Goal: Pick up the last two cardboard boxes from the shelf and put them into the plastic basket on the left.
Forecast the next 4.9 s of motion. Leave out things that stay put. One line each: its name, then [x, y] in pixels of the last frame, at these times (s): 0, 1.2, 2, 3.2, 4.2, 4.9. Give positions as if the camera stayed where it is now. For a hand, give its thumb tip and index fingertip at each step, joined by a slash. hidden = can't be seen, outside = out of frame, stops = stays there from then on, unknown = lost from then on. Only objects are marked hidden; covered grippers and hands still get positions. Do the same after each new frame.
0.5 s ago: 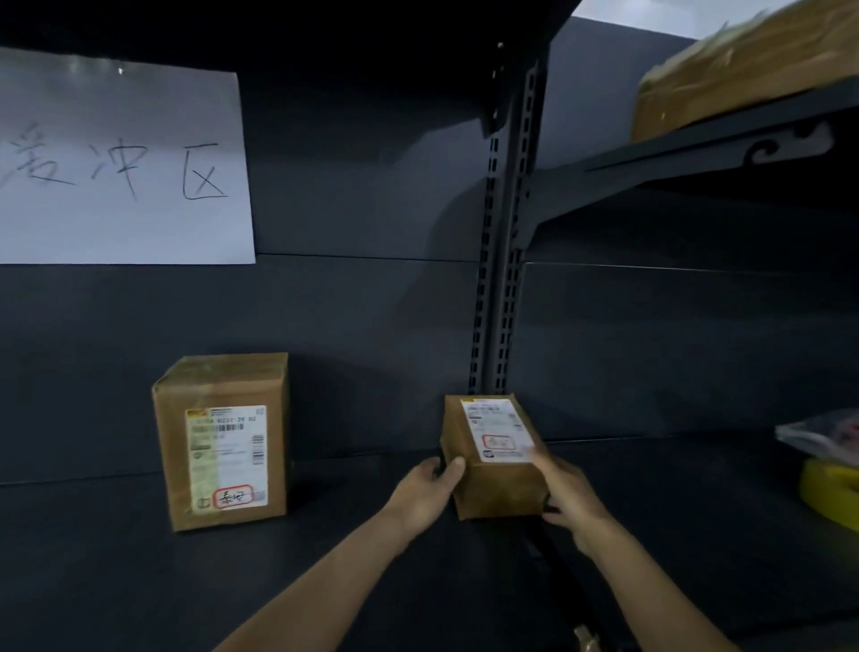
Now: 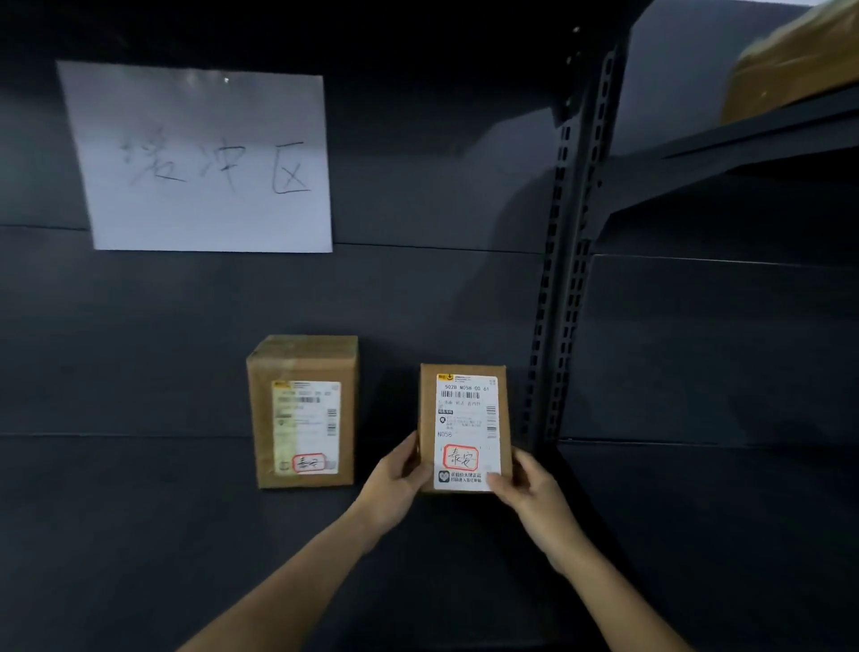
smaller cardboard box with white label: [464, 429] [402, 420] [385, 399] outside hidden hidden
larger cardboard box with yellowish tape: [305, 415] [305, 410] [262, 399] outside hidden hidden
left hand: [434, 463]/[435, 427] [279, 486]/[272, 422] [246, 473]/[233, 422] outside unknown
right hand: [482, 479]/[487, 448] [408, 465]/[420, 430] [398, 438]/[411, 407] outside unknown

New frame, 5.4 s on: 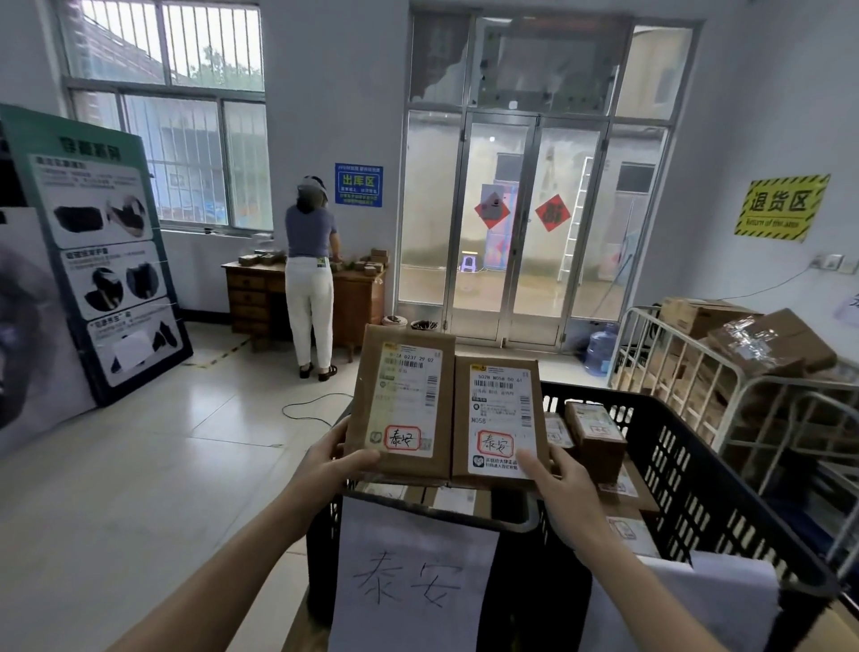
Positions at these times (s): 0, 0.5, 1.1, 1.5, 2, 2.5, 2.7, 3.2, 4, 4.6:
smaller cardboard box with white label: [499, 421] [471, 410] [463, 461] [453, 461] [453, 468] [452, 463] [451, 466] [454, 457] stops
larger cardboard box with yellowish tape: [403, 402] [393, 396] [393, 449] [393, 450] [394, 453] [396, 450] [395, 453] [393, 445] stops
left hand: [384, 453]/[375, 419] [372, 435]/[370, 413] [374, 473]/[371, 474] [370, 472]/[372, 466] [375, 466]/[370, 453] [409, 467]/[396, 433] [406, 470]/[394, 437] [416, 447]/[408, 418] [453, 461]/[450, 421] [523, 507]/[504, 444]
right hand: [516, 451]/[516, 437] [479, 432]/[486, 427] [475, 468]/[476, 476] [460, 479]/[460, 481] [461, 484]/[470, 476] [435, 474]/[444, 452] [433, 476]/[443, 456] [442, 457]/[457, 432] [488, 463]/[512, 428] [581, 528]/[602, 475]

